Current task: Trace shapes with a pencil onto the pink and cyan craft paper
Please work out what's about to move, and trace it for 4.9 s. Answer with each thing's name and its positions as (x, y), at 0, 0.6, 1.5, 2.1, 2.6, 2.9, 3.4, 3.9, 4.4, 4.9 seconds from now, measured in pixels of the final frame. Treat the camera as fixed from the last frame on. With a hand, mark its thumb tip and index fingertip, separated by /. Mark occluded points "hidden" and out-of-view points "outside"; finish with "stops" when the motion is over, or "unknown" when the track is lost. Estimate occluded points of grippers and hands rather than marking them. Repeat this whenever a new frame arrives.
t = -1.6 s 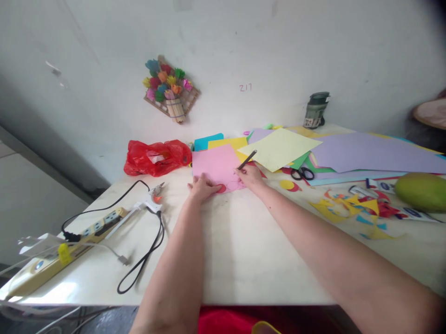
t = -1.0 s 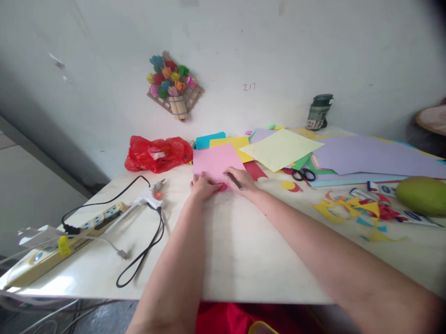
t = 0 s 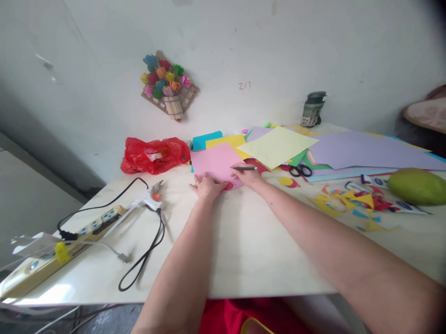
black pencil: (244, 168) (246, 162) (242, 163) (237, 161) stops

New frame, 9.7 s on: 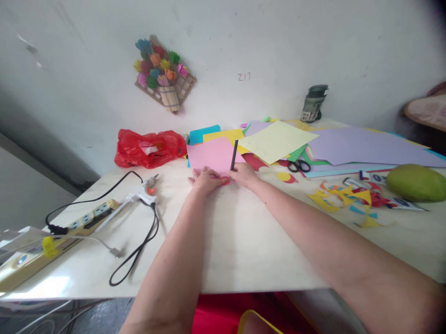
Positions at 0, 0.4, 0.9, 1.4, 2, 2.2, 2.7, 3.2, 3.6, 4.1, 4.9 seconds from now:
black pencil: (234, 156) (233, 157) (231, 159) (231, 159) (232, 158) (233, 156) (233, 158) (231, 161) (229, 162) stops
left hand: (229, 180)/(219, 179) (228, 180)/(219, 179) (225, 181)/(218, 179) (225, 181)/(218, 178) (228, 180)/(219, 179) (228, 180)/(219, 179) (225, 180)/(218, 178) (221, 181)/(217, 176) (218, 182)/(218, 176) stops
right hand: (229, 172)/(228, 173) (228, 173)/(229, 175) (223, 176)/(224, 178) (223, 176)/(223, 178) (227, 174)/(227, 177) (229, 173)/(229, 175) (221, 175)/(222, 177) (218, 176)/(219, 177) stops

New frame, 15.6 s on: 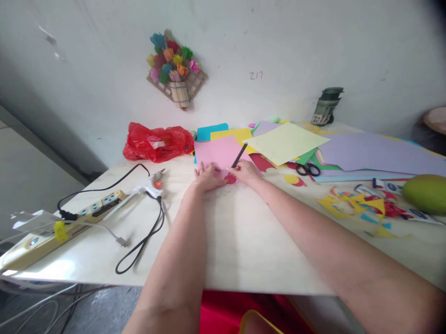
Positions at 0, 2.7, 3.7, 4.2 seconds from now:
red paper circle template: (231, 179) (217, 183) stops
left hand: (229, 182)/(219, 173) (217, 182)/(209, 180) (216, 183)/(212, 177) (218, 185)/(214, 180)
right hand: (227, 169)/(229, 169) (232, 162)/(233, 165) (219, 173)/(219, 175) (216, 171)/(218, 174)

